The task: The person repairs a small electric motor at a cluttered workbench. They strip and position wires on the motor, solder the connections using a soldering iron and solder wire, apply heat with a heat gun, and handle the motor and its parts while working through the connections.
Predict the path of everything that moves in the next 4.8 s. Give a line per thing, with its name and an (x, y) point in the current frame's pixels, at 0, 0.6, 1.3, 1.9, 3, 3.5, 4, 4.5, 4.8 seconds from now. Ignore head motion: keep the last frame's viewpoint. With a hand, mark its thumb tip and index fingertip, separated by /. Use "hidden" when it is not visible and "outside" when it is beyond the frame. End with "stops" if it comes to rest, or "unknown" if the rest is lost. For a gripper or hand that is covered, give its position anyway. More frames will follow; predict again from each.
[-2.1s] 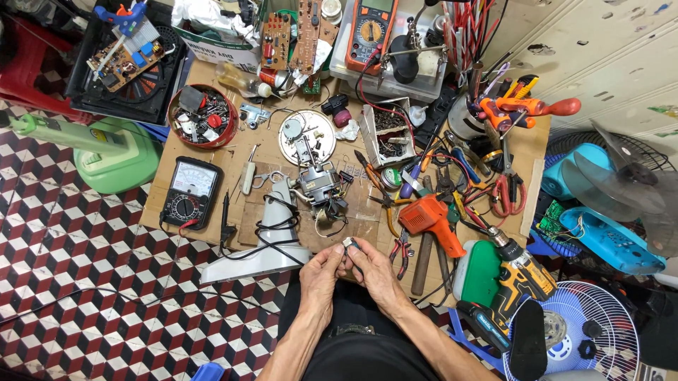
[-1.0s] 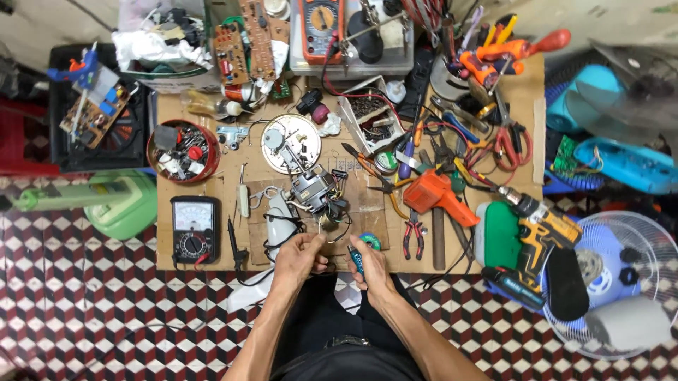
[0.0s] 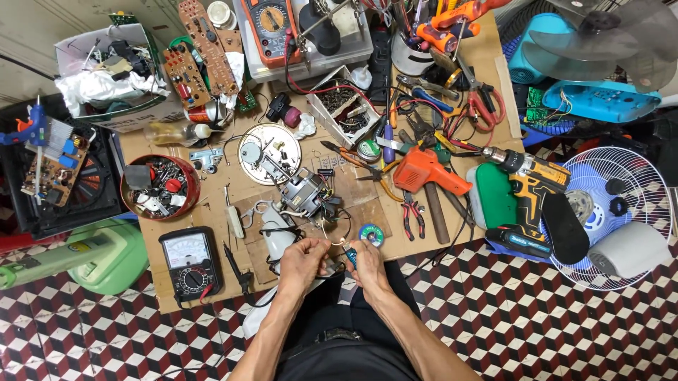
blue cigarette lighter: (352, 255) (353, 256) (371, 246) (362, 202) (364, 216) (368, 217) (367, 219) (356, 202) (340, 209)
black power cord: (272, 264) (271, 266) (269, 264) (287, 278) (293, 275) (296, 275) (294, 274) (293, 278) (289, 282)
left hand: (328, 243)/(328, 247) (327, 245)/(328, 251) (321, 240)/(322, 245) (334, 239)/(330, 235) (340, 220)/(344, 221) (348, 223)/(346, 222) (351, 224)/(349, 224) (349, 228)/(348, 231) (345, 231)/(343, 232)
right hand: (355, 241)/(349, 249) (360, 244)/(351, 249) (375, 230)/(370, 238) (353, 210)/(355, 211) (362, 225)/(358, 226) (367, 227)/(361, 228) (368, 229)/(362, 231) (347, 215)/(349, 218) (334, 224)/(340, 225)

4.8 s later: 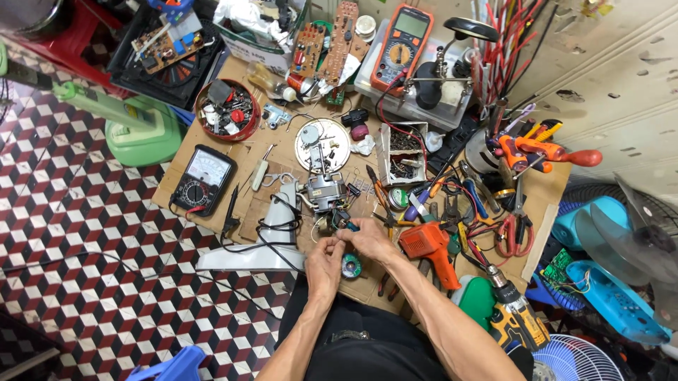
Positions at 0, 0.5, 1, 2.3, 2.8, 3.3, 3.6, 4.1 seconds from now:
blue cigarette lighter: (352, 225) (355, 223) (356, 244) (348, 246) (350, 242) (349, 245) (350, 250) (350, 251)
left hand: (343, 244)/(340, 244) (340, 243)/(337, 240) (341, 250)/(340, 250) (337, 252)/(338, 251) (338, 252)/(338, 252) (339, 253)/(338, 252) (338, 261)/(337, 255) (331, 263)/(335, 262)

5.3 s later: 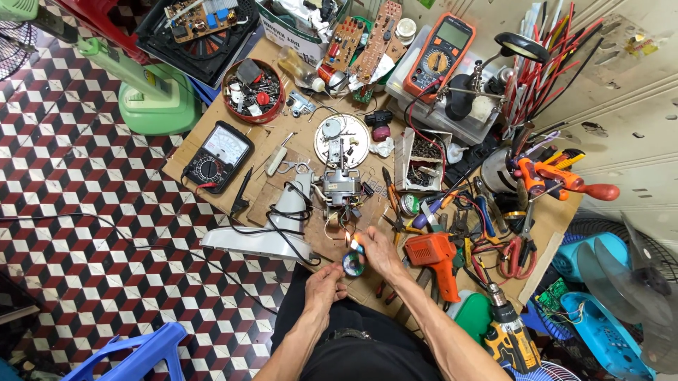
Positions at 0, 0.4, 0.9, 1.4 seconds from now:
blue cigarette lighter: (358, 249) (370, 220) (412, 227) (412, 227)
left hand: (340, 268)/(342, 266) (340, 268)/(342, 264) (339, 271)/(342, 264) (307, 220)/(315, 217)
right hand: (358, 233)/(358, 244) (375, 207)/(370, 214) (402, 252)/(413, 237) (367, 250)/(372, 244)

